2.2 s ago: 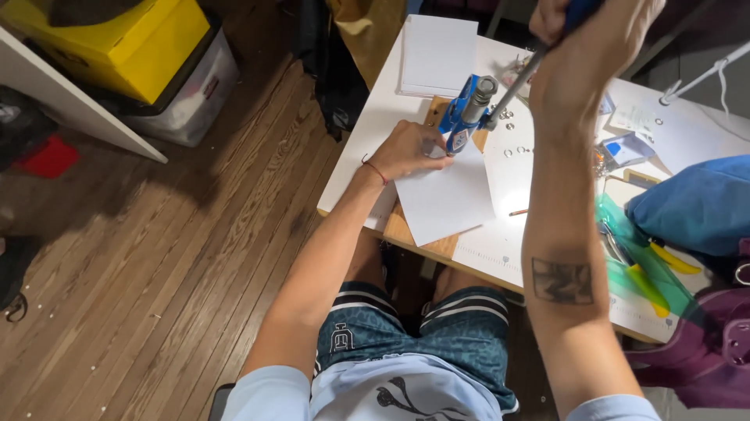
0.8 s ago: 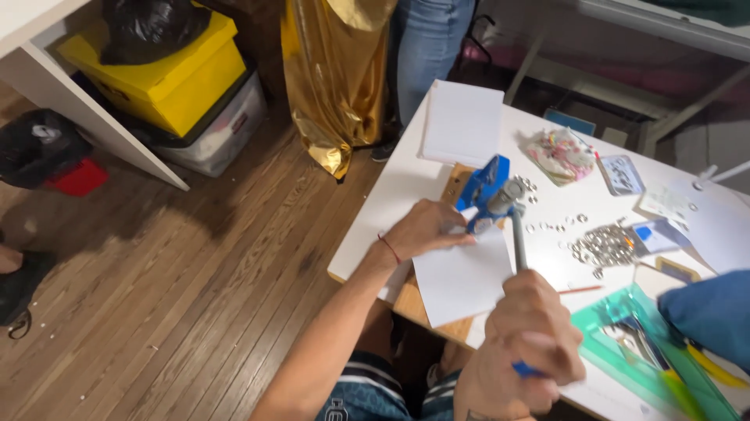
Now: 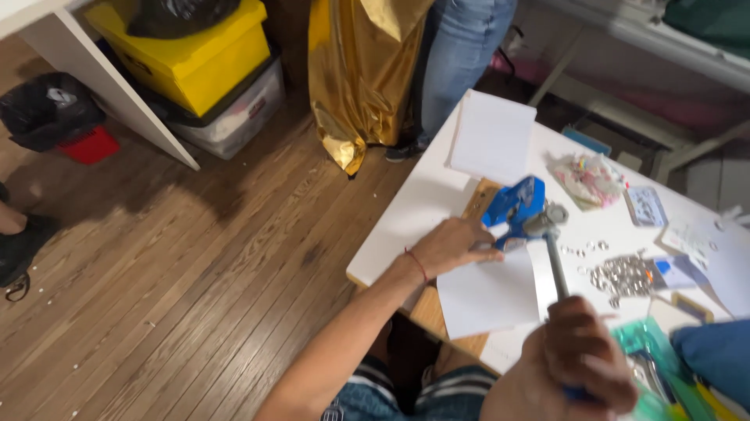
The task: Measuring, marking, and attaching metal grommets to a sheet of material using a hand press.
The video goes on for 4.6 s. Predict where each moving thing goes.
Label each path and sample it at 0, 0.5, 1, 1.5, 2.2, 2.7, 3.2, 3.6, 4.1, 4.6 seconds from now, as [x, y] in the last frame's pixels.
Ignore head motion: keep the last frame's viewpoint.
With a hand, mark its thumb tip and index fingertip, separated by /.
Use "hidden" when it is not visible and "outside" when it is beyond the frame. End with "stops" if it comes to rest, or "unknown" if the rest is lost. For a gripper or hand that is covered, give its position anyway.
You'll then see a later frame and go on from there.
white sheet with punched holes: [487, 292] [488, 292] [474, 302] [514, 376] outside [559, 416] [561, 357] [539, 346] [558, 336] [550, 323]
metal press lever with blue grip: [600, 216] [624, 166] [620, 174] stops
left hand: [505, 258]/[496, 250] [500, 261]/[500, 241] [477, 273]/[470, 242] [540, 358]/[528, 333] [603, 403]/[590, 386] [566, 393]/[549, 382] [560, 402]/[573, 387] [550, 388]/[564, 381] [559, 386]/[573, 378] [557, 374]/[575, 360]

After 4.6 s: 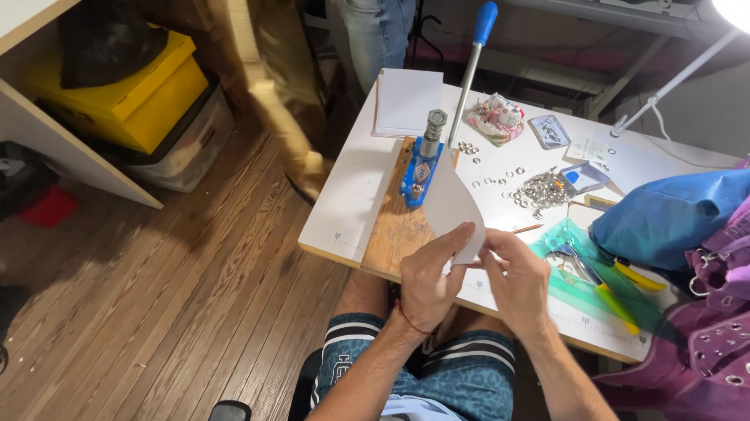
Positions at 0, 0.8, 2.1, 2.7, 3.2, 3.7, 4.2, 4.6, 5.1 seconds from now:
white sheet with punched holes: [452, 213] [386, 260] [403, 251] [407, 245] [414, 272] [426, 287] [413, 246] [421, 219] [420, 223]
silver metal grommet: hidden hidden hidden hidden hidden [434, 248] [412, 214] [413, 182] hidden
left hand: [463, 248]/[471, 231] [374, 258]/[364, 253] [378, 282]/[382, 266] [394, 273]/[394, 267] [431, 245]/[429, 236] [432, 251]/[421, 218] [409, 212]/[395, 195] [411, 182]/[393, 171] [410, 184]/[412, 181]
right hand: [479, 245]/[475, 242] [595, 210]/[594, 217] [449, 232]/[446, 223] [402, 266]/[398, 264] [440, 254]/[436, 236] [439, 248]/[437, 239] [425, 203]/[433, 200] [426, 167]/[433, 171] [424, 177]/[436, 174]

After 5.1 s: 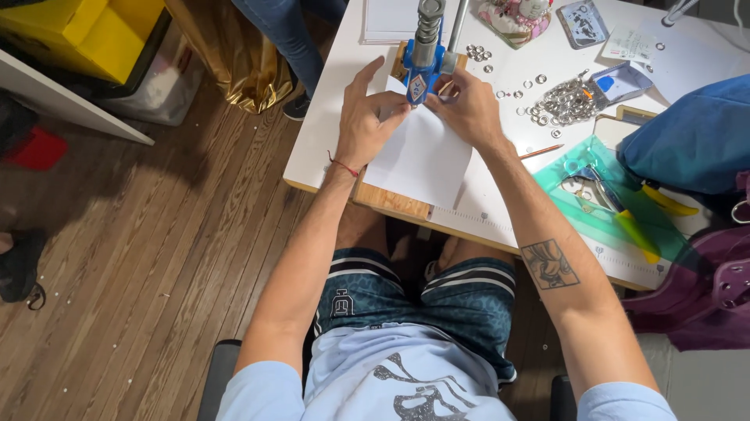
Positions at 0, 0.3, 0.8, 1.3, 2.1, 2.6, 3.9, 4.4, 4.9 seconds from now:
white sheet with punched holes: [420, 154] [427, 146] [427, 146] [426, 145] [421, 155] [423, 160] [432, 148] [427, 146] [413, 138]
metal press lever with blue grip: [459, 18] [459, 18] [459, 18] [459, 18] [459, 18] [459, 18] [416, 18] [388, 44] [375, 86]
left hand: [408, 108]/[410, 104] [414, 111]/[411, 110] [412, 112]/[407, 112] [413, 111]/[409, 107] [408, 114]/[412, 108] [411, 116]/[410, 114] [419, 117]/[409, 111] [415, 121]/[406, 113] [399, 125]/[398, 95]
right hand: [424, 98]/[438, 94] [455, 82]/[464, 74] [492, 104]/[488, 93] [497, 98]/[486, 99] [428, 107]/[428, 109] [423, 111]/[419, 107] outside outside/[477, 34] [451, 163]/[460, 165]

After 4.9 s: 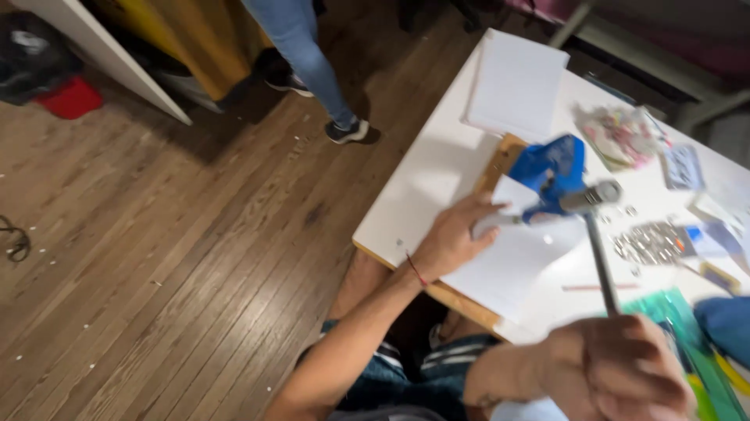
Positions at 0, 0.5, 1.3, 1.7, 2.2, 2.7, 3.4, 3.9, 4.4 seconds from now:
white sheet with punched holes: [516, 251] [528, 251] [484, 271] [492, 285] [511, 288] [514, 284] [510, 283] [527, 276] [485, 273]
metal press lever with blue grip: [606, 287] [674, 208] [695, 226] stops
silver metal grommet: hidden hidden [472, 238] [474, 258] [493, 264] [496, 261] [500, 262] [510, 264] hidden
thin silver washer ring: hidden hidden hidden hidden hidden [585, 260] [586, 254] [587, 250] [598, 246]
left hand: [503, 231]/[512, 203] [516, 232]/[530, 200] [474, 246]/[478, 226] [475, 258]/[465, 223] [491, 263]/[481, 208] [494, 249]/[494, 269] [496, 253]/[483, 262] [500, 264]/[496, 261] [484, 333]/[505, 311]
right hand: [675, 404]/[654, 382] [725, 216]/[730, 254] [625, 201]/[625, 182] [584, 186]/[585, 182] [560, 234]/[565, 228] [573, 257]/[582, 248] [597, 248]/[597, 242] [593, 249]/[591, 244] [594, 249]/[597, 230]

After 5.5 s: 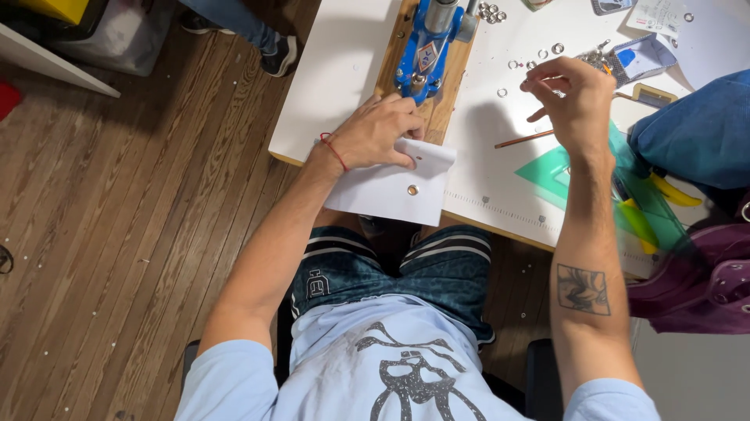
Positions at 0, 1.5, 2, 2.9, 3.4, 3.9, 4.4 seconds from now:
white sheet with punched holes: [396, 181] [404, 202] [445, 197] [432, 208] [438, 216] [444, 260] [439, 254]
silver metal grommet: [412, 189] hidden [442, 181] [431, 182] [439, 187] hidden hidden
silver metal grommet: hidden hidden [410, 196] [403, 205] [408, 210] [427, 234] [425, 232]
thin silver washer ring: hidden hidden hidden hidden [501, 86] [430, 219] [438, 212]
left hand: [414, 171]/[411, 146] [419, 191]/[421, 175] [402, 215]/[410, 203] [397, 206]/[402, 212] [400, 213]/[409, 217] [417, 233]/[421, 238] [414, 231]/[420, 237]
right hand: [527, 84]/[529, 80] [427, 184]/[434, 177] [540, 167]/[499, 146] [510, 99]/[513, 99] [505, 95]/[503, 85] [438, 216]/[438, 221] [447, 217]/[443, 210]

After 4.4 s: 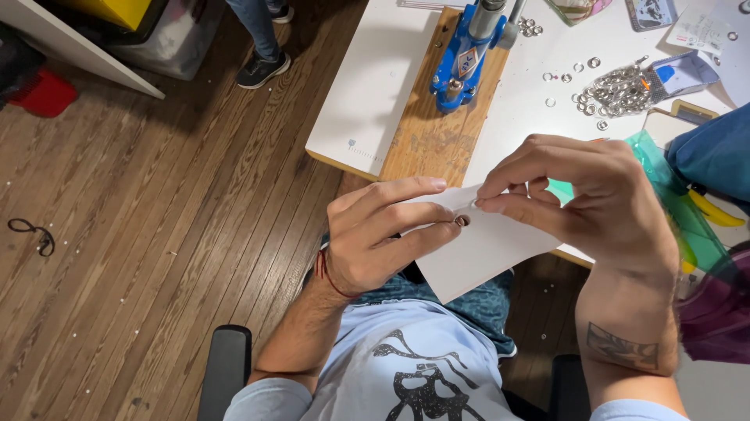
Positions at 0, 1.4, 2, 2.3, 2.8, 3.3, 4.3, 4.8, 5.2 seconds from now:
white sheet with punched holes: [475, 242] [470, 211] [463, 159] [466, 137] [444, 173] [449, 135] stops
metal press lever with blue grip: [518, 9] [518, 9] [518, 9] [518, 9] [518, 9] [518, 9] [518, 9] outside outside
silver metal grommet: hidden [485, 174] [468, 131] [474, 116] [410, 167] [420, 104] hidden hidden hidden
silver metal grommet: [462, 220] [443, 215] [444, 188] [454, 167] [454, 164] [461, 93] hidden hidden hidden
left hand: [451, 218]/[456, 225] [435, 232]/[422, 240] [442, 211]/[444, 232] [456, 222]/[465, 203] [453, 167]/[459, 132] [455, 90]/[450, 45] [460, 94]/[452, 82] stops
right hand: [482, 208]/[480, 202] [509, 220]/[510, 186] [453, 196]/[453, 193] [461, 180]/[464, 174] [449, 165]/[457, 152] [468, 89]/[489, 75] [484, 57]/[516, 7] unknown

